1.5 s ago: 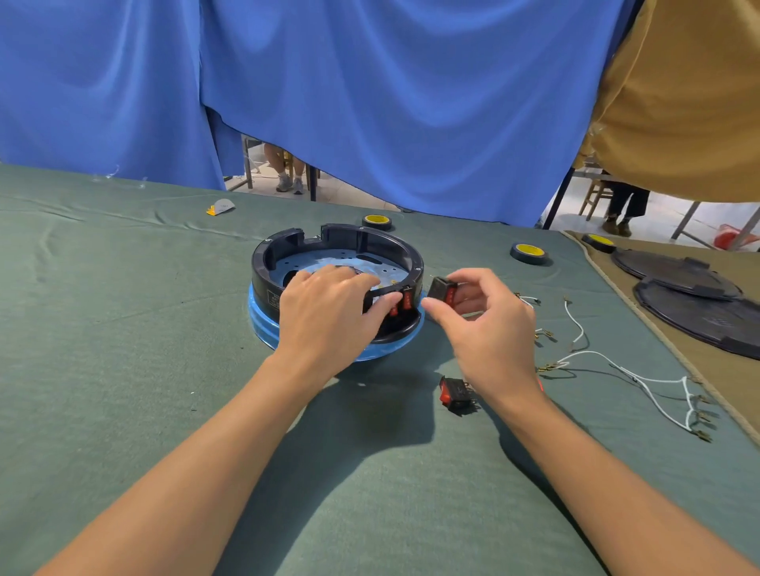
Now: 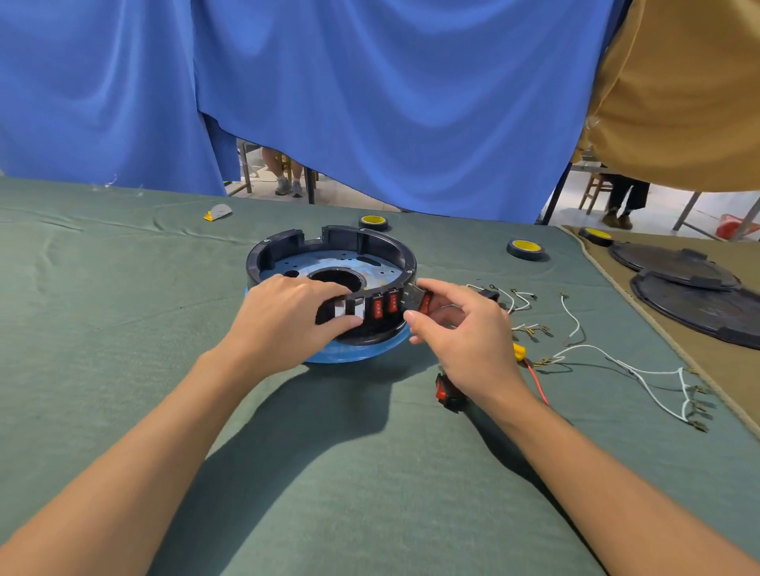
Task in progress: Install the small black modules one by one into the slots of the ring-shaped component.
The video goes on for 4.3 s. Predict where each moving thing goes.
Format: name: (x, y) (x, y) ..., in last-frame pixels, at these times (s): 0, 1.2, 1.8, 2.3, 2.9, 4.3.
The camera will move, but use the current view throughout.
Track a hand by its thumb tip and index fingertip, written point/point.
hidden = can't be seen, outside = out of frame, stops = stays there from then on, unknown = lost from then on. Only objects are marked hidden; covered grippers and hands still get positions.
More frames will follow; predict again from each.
black module with red rocker switch: (418, 300) (376, 314) (369, 314) (370, 311) stops
left hand: (361, 310)/(350, 290) (349, 309)/(357, 267) (352, 305)/(356, 282) (353, 306)/(357, 287) (374, 302)/(358, 285) (379, 317)/(352, 290)
right hand: (410, 312)/(414, 282) (378, 327)/(375, 296) (368, 328)/(371, 311) (378, 315)/(374, 291) (377, 296)/(376, 280) (388, 290)/(381, 281)

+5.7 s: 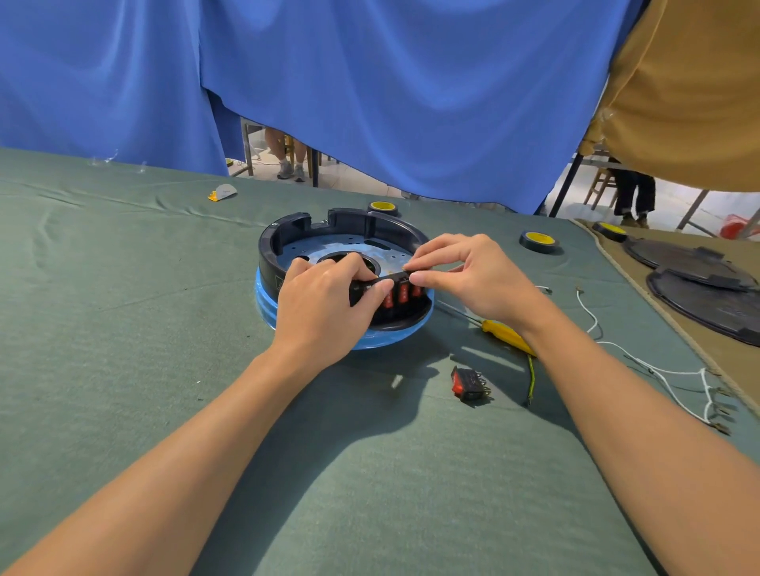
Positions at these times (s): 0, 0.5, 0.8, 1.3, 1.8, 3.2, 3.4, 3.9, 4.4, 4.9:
black module with red rocker switch: (467, 384) (467, 384) (467, 384) (461, 371) (462, 316) (441, 308) (438, 330) (455, 321) (449, 323) (448, 305)
left hand: (386, 274)/(367, 274) (383, 278)/(366, 284) (403, 278)/(378, 271) (416, 272)/(400, 278) (433, 316)/(431, 275) (402, 289)/(385, 275) (391, 292)/(374, 277) (415, 274)/(375, 270) (432, 262)/(405, 268) (375, 296)/(363, 286)
right hand: (410, 275)/(404, 268) (404, 274)/(395, 268) (444, 303)/(443, 308) (452, 391)/(448, 365) (476, 334)/(463, 288) (448, 304)/(444, 295) (444, 327)/(432, 316) (452, 322)/(441, 307) (445, 324)/(436, 306) (453, 308)/(449, 292)

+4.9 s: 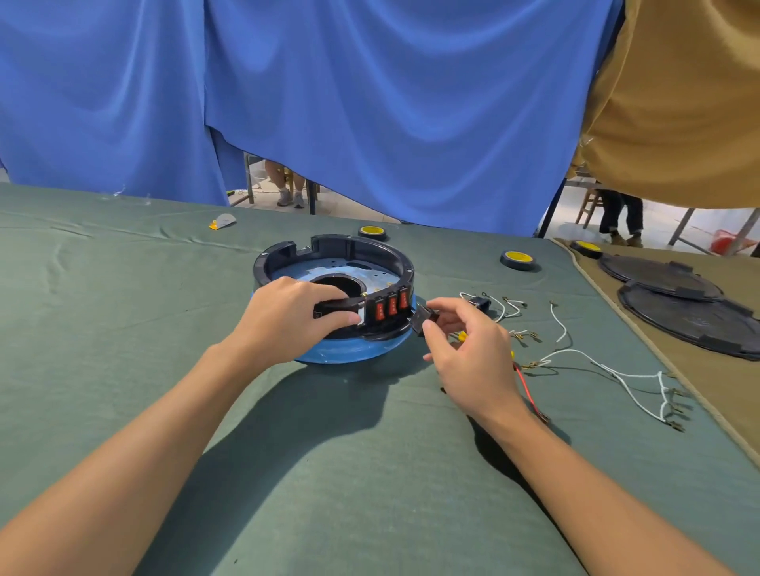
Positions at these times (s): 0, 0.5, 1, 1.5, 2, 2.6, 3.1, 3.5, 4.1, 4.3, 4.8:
black module with red rocker switch: (424, 318) (399, 322) (387, 318) (381, 315) (381, 314) (381, 315) (380, 313) (378, 315) (378, 318) (377, 318) (371, 314)
left hand: (357, 311)/(347, 303) (368, 317)/(359, 297) (361, 313)/(362, 299) (360, 311)/(363, 298) (359, 310)/(363, 298) (363, 311)/(364, 297) (362, 312)/(363, 297) (364, 312)/(364, 296) (371, 308)/(366, 297) (377, 302)/(366, 294) (368, 298)/(367, 292)
right hand: (427, 320)/(423, 306) (407, 327)/(404, 306) (395, 320)/(392, 304) (387, 315)/(383, 301) (387, 316)/(383, 306) (390, 317)/(385, 302) (390, 315)/(385, 302) (381, 311)/(378, 308) (385, 304)/(376, 301) (370, 301)/(375, 284) (367, 296)/(367, 292)

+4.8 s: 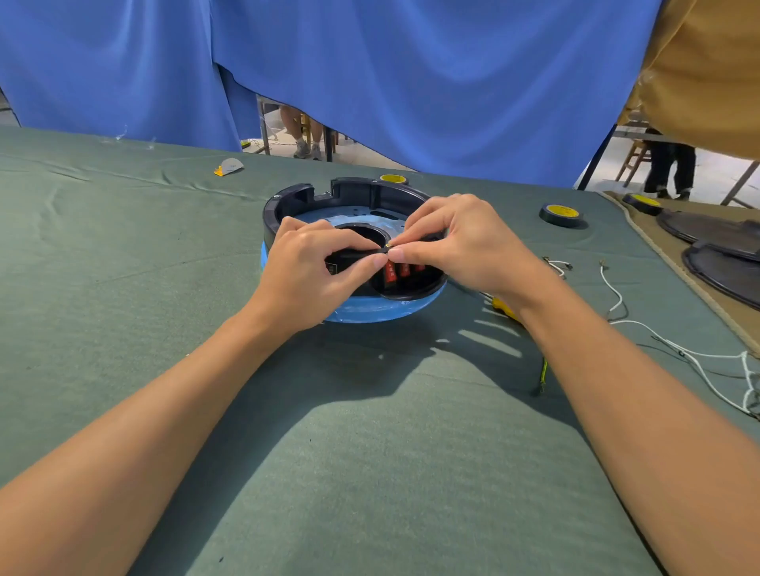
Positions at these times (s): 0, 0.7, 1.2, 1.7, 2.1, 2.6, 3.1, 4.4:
left hand: (386, 252)/(385, 246) (389, 260)/(382, 249) (387, 276)/(378, 249) (381, 276)/(376, 251) (374, 261)/(379, 249) (380, 250)/(381, 248) (380, 251)/(382, 246) (402, 263)/(390, 259)
right hand: (386, 250)/(386, 245) (381, 245)/(382, 243) (388, 249)/(383, 244) (383, 251)/(382, 243) (379, 247)/(378, 243) (397, 252)/(385, 243) (384, 259)/(386, 245) (423, 242)/(412, 233)

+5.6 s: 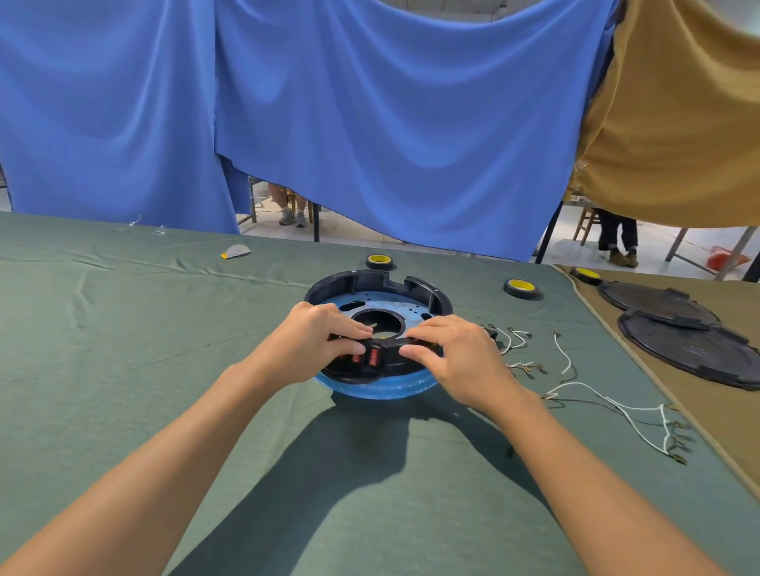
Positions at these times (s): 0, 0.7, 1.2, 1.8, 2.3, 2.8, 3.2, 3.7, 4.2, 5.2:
black and blue ring-shaped housing: (378, 333) (357, 331) (332, 342) (331, 340) (330, 342) (330, 344) (334, 351) stops
small black socket module: (492, 333) (492, 333) (492, 333) (481, 333) (470, 321) (450, 317) (452, 306) (427, 299) (412, 304) (411, 310)
left hand: (361, 347)/(371, 331) (366, 315)/(360, 332) (364, 309)/(364, 325) (407, 335)/(403, 314) (410, 323)/(403, 319) (411, 329)/(392, 345) (414, 332)/(405, 315) (400, 297)/(414, 303) (400, 299)/(404, 300) (390, 337)/(403, 336)
right hand: (402, 343)/(402, 334) (415, 338)/(406, 307) (390, 351)/(384, 345) (480, 338)/(476, 333) (459, 327)/(465, 315) (434, 336)/(431, 313) (434, 319)/(428, 306) (427, 315)/(415, 304) (415, 314)/(412, 296) (406, 322)/(402, 302)

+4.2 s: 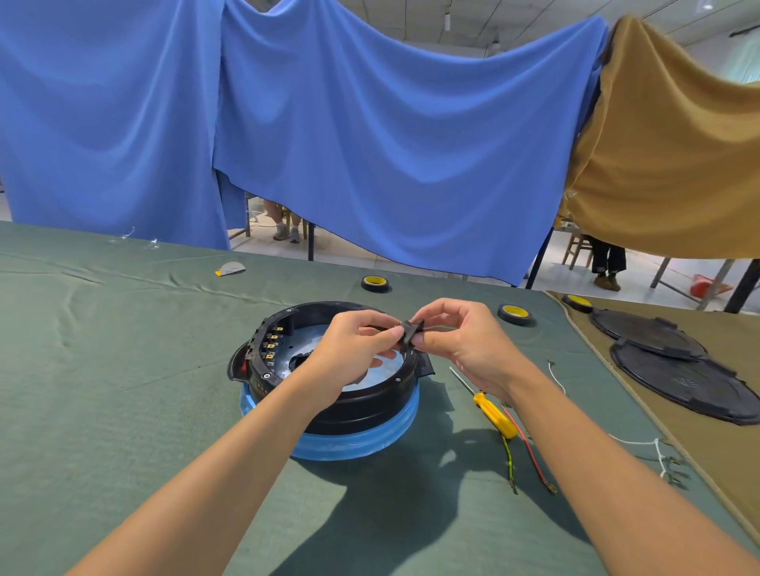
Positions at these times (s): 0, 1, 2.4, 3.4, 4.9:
small black socket module: (411, 333) (408, 337) (405, 344) (403, 349) hidden
left hand: (398, 326)/(402, 327) (386, 364)/(400, 363) (399, 333)/(396, 338) (397, 337)/(395, 348) (451, 367)/(417, 325)
right hand: (413, 342)/(411, 324) (403, 349)/(399, 328) (408, 335)/(402, 326) (404, 344)/(408, 348) (502, 363)/(499, 361)

